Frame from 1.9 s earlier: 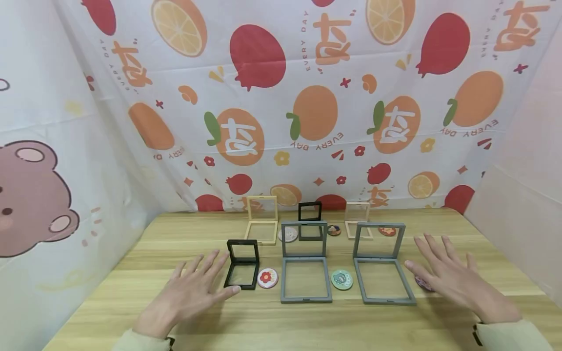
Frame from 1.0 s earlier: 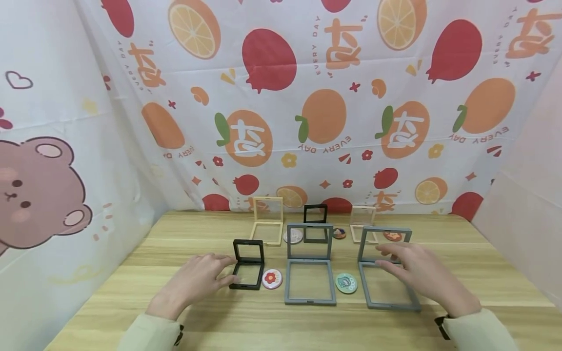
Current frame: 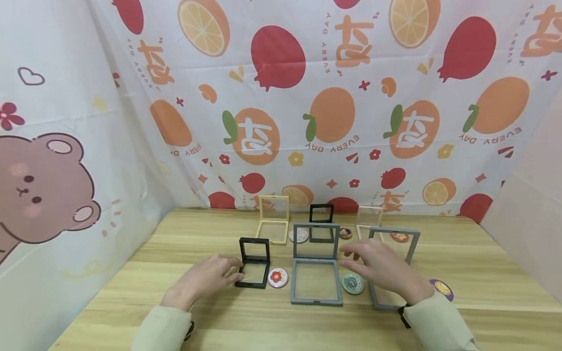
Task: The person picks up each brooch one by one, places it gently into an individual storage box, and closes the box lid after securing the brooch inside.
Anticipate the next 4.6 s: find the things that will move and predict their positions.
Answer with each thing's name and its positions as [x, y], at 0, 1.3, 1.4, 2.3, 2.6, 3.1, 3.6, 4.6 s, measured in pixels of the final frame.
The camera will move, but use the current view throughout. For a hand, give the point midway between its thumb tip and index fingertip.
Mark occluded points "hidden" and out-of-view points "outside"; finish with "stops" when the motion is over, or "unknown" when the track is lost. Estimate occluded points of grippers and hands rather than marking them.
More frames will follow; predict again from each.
left hand: [228, 274] [225, 281] [225, 282] [228, 291] stops
right hand: [325, 258] [281, 263] [279, 264] [267, 270] [266, 273] [264, 284] stops

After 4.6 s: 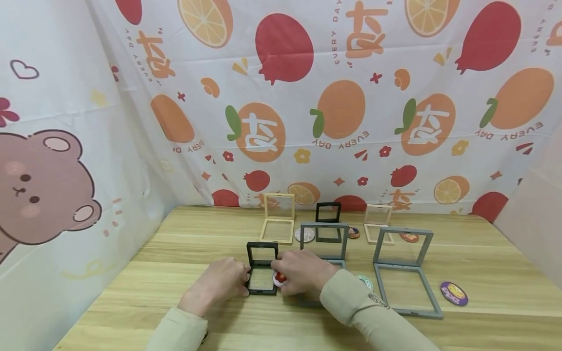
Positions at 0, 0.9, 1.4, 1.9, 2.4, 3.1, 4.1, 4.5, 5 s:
white brooch with red flower: [280, 278] [273, 279] [271, 279] [268, 280] [265, 281] stops
left hand: [233, 293] [231, 294] [231, 294] [229, 297] [229, 296] [230, 296] [230, 283] [223, 248] [233, 244]
right hand: [267, 283] [261, 285] [260, 284] [257, 285] [253, 284] [250, 287] [257, 264] [259, 248] [255, 252]

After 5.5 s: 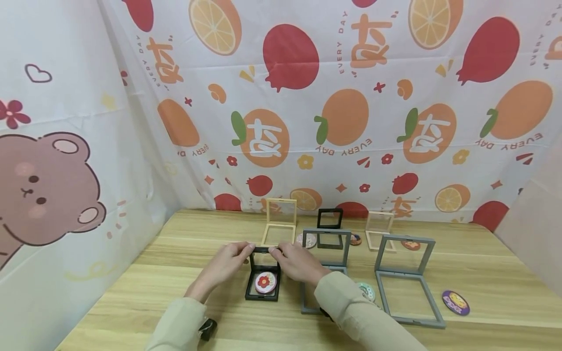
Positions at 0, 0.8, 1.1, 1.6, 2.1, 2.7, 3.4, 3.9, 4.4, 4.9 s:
left hand: [240, 248] [243, 256] [241, 258] [242, 262] [242, 264] [241, 266] [240, 269] [241, 270] [240, 273] [240, 277]
right hand: [257, 254] [260, 265] [263, 265] [255, 271] [255, 273] [255, 274] [256, 280] [255, 281] stops

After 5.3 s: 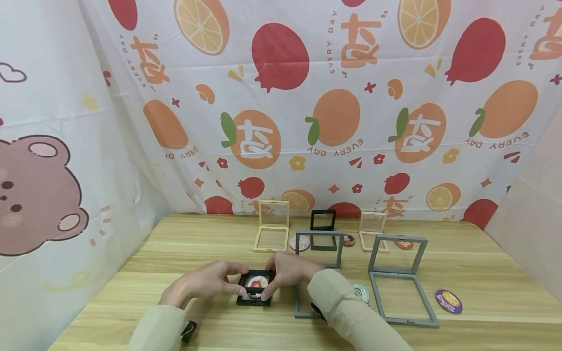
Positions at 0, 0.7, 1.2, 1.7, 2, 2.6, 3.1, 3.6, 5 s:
left hand: [232, 285] [231, 290] [231, 293] [230, 294] [230, 295] [230, 294] [231, 293] [234, 290] [254, 282]
right hand: [249, 292] [249, 294] [251, 296] [251, 296] [251, 296] [251, 296] [251, 298] [252, 299] [288, 277]

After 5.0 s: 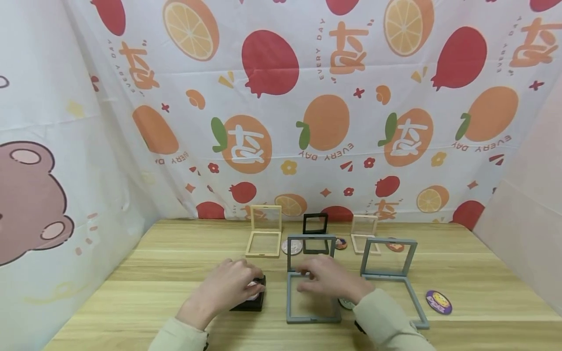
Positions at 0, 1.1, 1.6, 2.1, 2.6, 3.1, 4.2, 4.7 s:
mint green round brooch: [346, 302] [346, 302] [346, 302] [346, 302] [346, 302] [346, 302] [346, 295] [343, 290]
left hand: [246, 288] [270, 286] [271, 290] [270, 299] [270, 304] [270, 305] [274, 313] [276, 310]
right hand: [281, 282] [317, 278] [320, 280] [324, 282] [327, 282] [330, 288] [333, 300] [329, 295]

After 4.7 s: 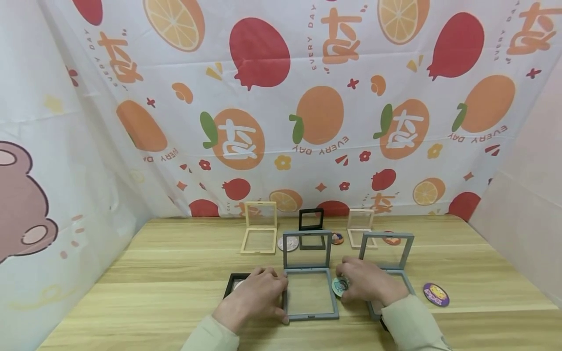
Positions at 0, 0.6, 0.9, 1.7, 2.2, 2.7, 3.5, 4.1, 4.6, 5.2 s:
mint green round brooch: [340, 287] [338, 285] [335, 283] [329, 284] [325, 284] [319, 284] [311, 288] [308, 290] stops
right hand: [326, 291] [324, 291] [321, 289] [315, 291] [310, 291] [305, 291] [299, 294] [295, 296] stops

